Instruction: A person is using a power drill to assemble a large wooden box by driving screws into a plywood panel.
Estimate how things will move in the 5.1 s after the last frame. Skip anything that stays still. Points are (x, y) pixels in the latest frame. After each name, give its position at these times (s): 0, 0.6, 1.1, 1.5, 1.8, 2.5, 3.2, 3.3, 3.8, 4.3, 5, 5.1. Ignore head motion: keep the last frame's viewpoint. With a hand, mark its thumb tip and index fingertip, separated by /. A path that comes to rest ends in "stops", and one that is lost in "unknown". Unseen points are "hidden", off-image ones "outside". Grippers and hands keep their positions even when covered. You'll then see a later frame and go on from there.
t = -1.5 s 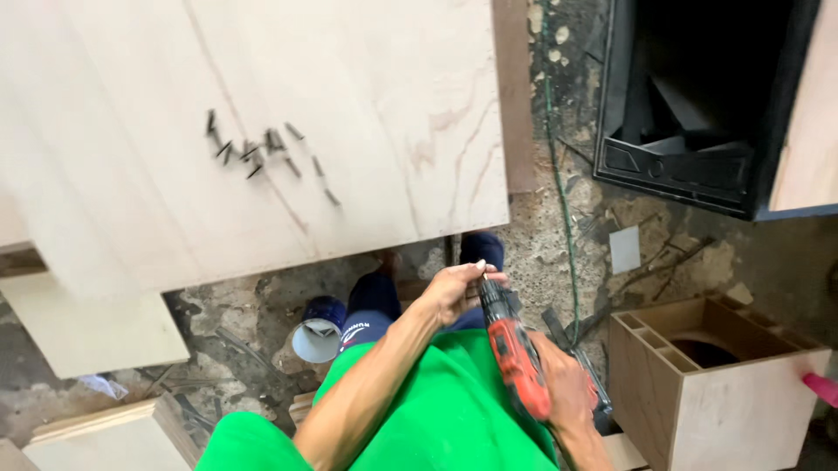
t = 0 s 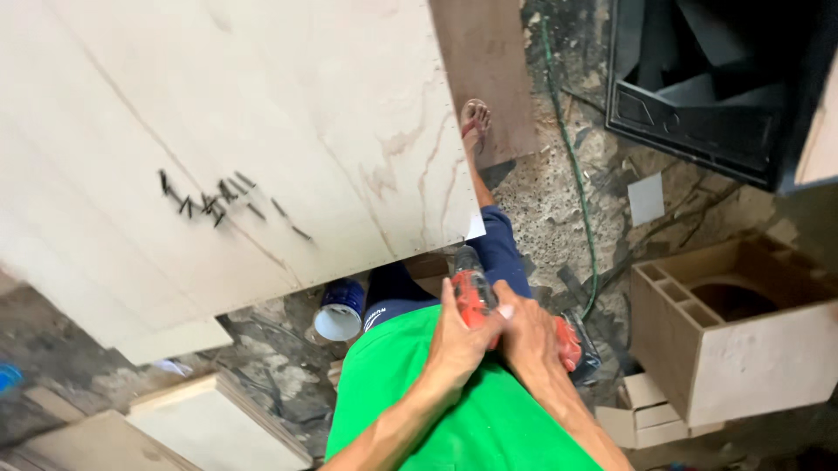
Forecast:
red and black cordless drill: (471, 293) (465, 287) (466, 284) (467, 281) (467, 278) (485, 322) (463, 366) (464, 366) (478, 342) (495, 296) (509, 283) (508, 282)
black screw: (301, 233) (301, 233) (301, 233) (301, 233) (301, 233) (355, 246) (415, 261) (425, 263) (460, 252) (474, 214) stops
left hand: (506, 306)/(462, 274) (490, 311)/(451, 270) (490, 309)/(448, 265) (490, 306)/(451, 259) (488, 305)/(451, 259) (338, 226)/(308, 231) (418, 260)/(418, 261) (430, 262)/(426, 265) (465, 247)/(473, 245) (476, 215)/(479, 217) stops
right hand: (502, 318)/(498, 306) (491, 311)/(493, 302) (489, 311)/(492, 298) (489, 305)/(491, 295) (488, 305)/(490, 295) (507, 331)/(504, 315) (478, 364)/(466, 344) (480, 362)/(468, 340) (490, 341)/(488, 325) (508, 311)/(506, 291) (519, 298)/(519, 285) (515, 299)/(517, 287)

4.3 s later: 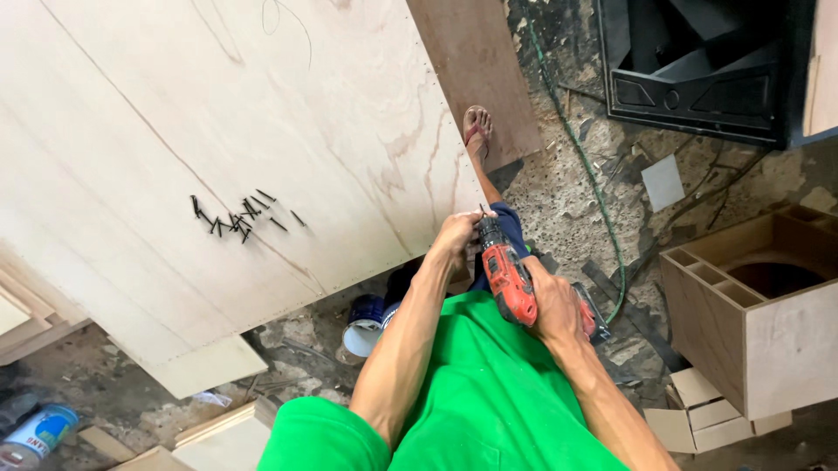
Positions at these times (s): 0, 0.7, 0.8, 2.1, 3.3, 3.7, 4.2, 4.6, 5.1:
red and black cordless drill: (507, 277) (519, 263) (518, 262) (493, 244) (490, 237) (503, 256) (468, 337) (448, 353) (419, 359)
black screw: (297, 218) (297, 218) (297, 218) (297, 218) (297, 218) (297, 218) (284, 243) (403, 281) (393, 278)
left hand: (484, 210)/(487, 213) (489, 210)/(490, 214) (488, 212)/(489, 216) (520, 261)/(473, 232) (518, 240)/(478, 220) (363, 220)/(326, 225) (311, 237)/(309, 237) (398, 270)/(408, 268) (397, 277)/(408, 278)
right hand: (520, 290)/(517, 272) (530, 276)/(529, 265) (526, 278)/(527, 267) (519, 267)/(519, 257) (521, 250)/(517, 240) (525, 266)/(516, 242) (488, 332)/(476, 311) (457, 343)/(449, 327) (431, 351)/(427, 338)

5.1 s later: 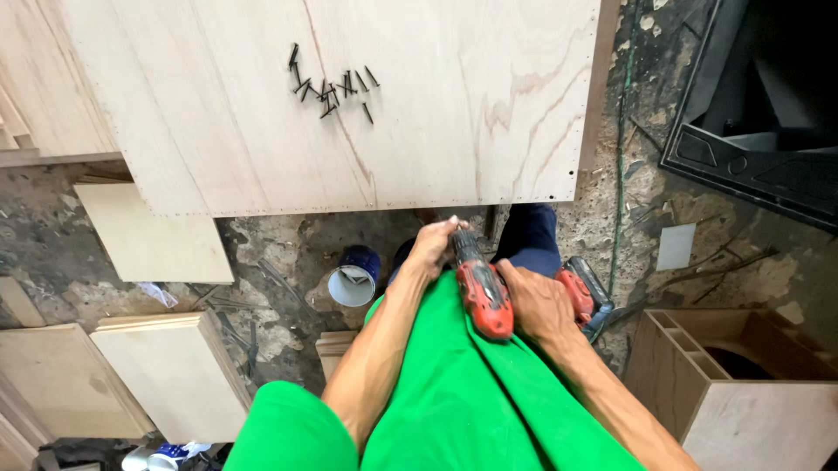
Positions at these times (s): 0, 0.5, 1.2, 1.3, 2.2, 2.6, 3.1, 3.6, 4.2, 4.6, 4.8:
red and black cordless drill: (483, 290) (460, 265) (437, 231) (438, 235) (432, 234) (436, 236) (431, 237) (434, 233) (432, 231) (439, 233) (444, 260)
black screw: (460, 215) (449, 209) hidden hidden hidden (445, 203) stops
left hand: (457, 217)/(466, 223) (450, 209)/(453, 215) (459, 218)/(429, 218) (458, 233)/(437, 219) (442, 252)/(415, 221) (449, 250)/(424, 216) (437, 254)/(420, 218) (439, 252)/(422, 216) (435, 249)/(418, 215) (449, 237)/(420, 209) (391, 182)/(377, 182)
right hand: (502, 286)/(496, 274) (479, 271)/(479, 259) (463, 250)/(464, 236) (462, 250)/(465, 240) (455, 266)/(463, 237) (461, 259)/(462, 244) (453, 257)/(453, 252) (455, 254)/(454, 251) (461, 241)/(457, 239) (466, 231)/(465, 227) (468, 270)/(470, 254)

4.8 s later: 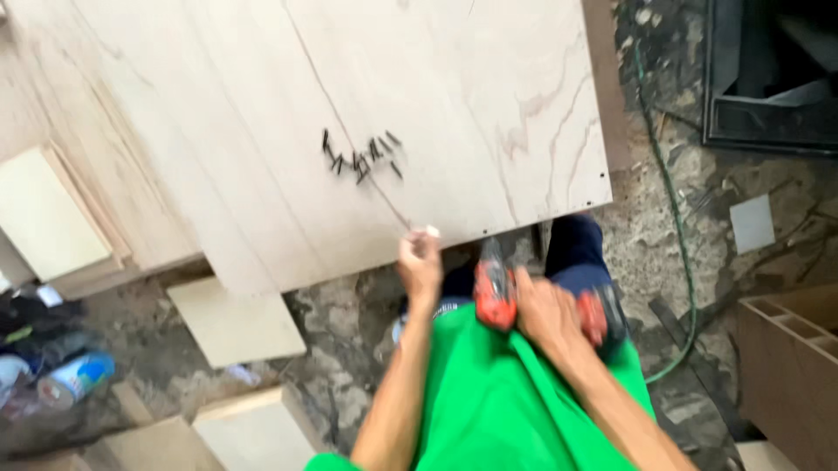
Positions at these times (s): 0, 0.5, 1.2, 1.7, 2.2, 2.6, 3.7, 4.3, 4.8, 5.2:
red and black cordless drill: (494, 288) (503, 325) (440, 353) (424, 384) (412, 378) (370, 331) (368, 317) (353, 309) (363, 306) (360, 293)
black screw: (395, 169) (400, 168) (409, 271) (385, 300) (365, 303) (375, 289) (393, 260) stops
left hand: (428, 226)/(415, 228) (400, 172)/(393, 177) (398, 264)/(404, 260) (384, 298)/(387, 292) (373, 304)/(373, 305) (392, 266)/(399, 268) (392, 266)/(398, 265) (388, 261)/(394, 265) (367, 261)/(380, 269) (380, 318)/(360, 278)
right hand: (519, 292)/(517, 277) (524, 323)/(521, 306) (448, 344)/(444, 323) (428, 372)/(426, 351) (417, 375)/(409, 353) (381, 343)/(384, 329) (375, 333)/(384, 316) (366, 326)/(376, 309) (369, 314)/(378, 303) (379, 309)/(383, 299)

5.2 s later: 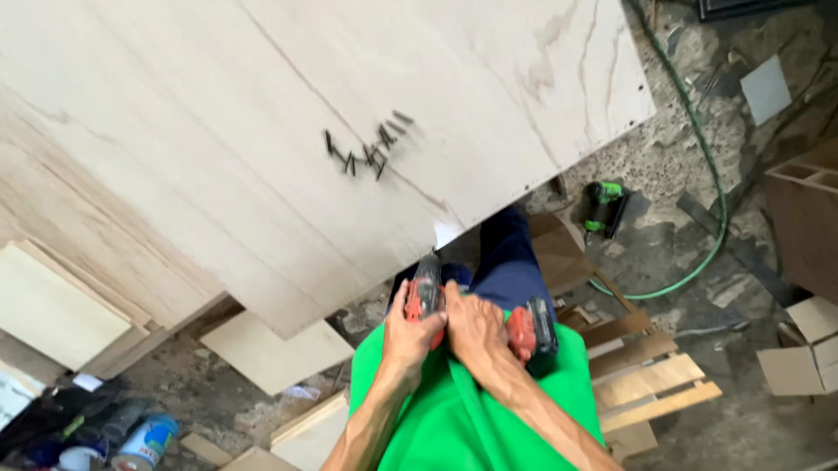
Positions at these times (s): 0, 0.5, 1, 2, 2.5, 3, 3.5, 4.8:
red and black cordless drill: (426, 296) (423, 296) (422, 290) (448, 318) (468, 338) (478, 355) (408, 401) (354, 370)
black screw: hidden hidden hidden hidden (354, 169) (368, 284) (359, 342) (368, 291)
left hand: (457, 315)/(416, 278) (441, 324)/(408, 286) (441, 313)/(409, 277) (396, 238)/(367, 225) (364, 173)/(356, 174) (369, 282)/(369, 283) (351, 339)/(357, 332) (369, 295)/(376, 292)
right hand: (456, 307)/(451, 294) (456, 307)/(450, 300) (454, 297)/(450, 292) (471, 315)/(467, 295) (491, 344)/(484, 328) (492, 354)/(482, 332) (412, 395)/(402, 379) (363, 382)/(369, 365)

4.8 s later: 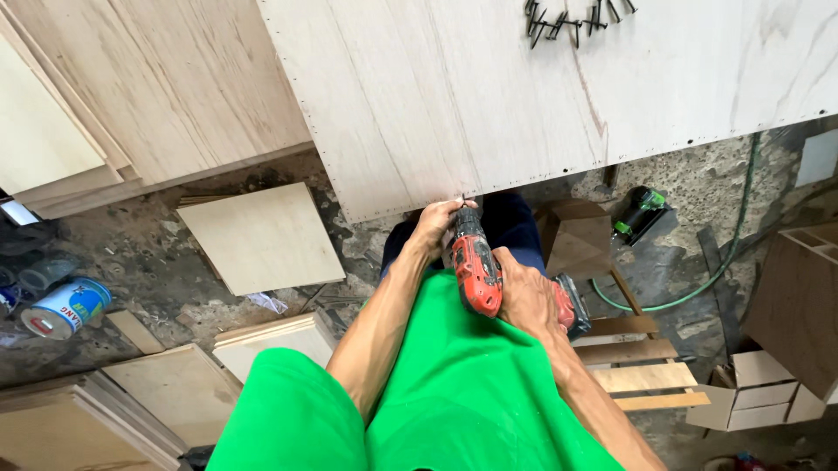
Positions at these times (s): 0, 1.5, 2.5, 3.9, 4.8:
red and black cordless drill: (475, 266) (460, 242) (460, 233) (530, 258) (425, 325)
black screw: hidden hidden hidden (537, 30) (397, 236)
left hand: (466, 202)/(470, 203) (471, 267)/(444, 222) (464, 257)/(441, 216) (542, 45)/(537, 25) (394, 224)/(396, 221)
right hand: (489, 280)/(490, 266) (495, 257)/(486, 254) (495, 248)/(486, 240) (552, 270)/(545, 256) (433, 322)/(430, 299)

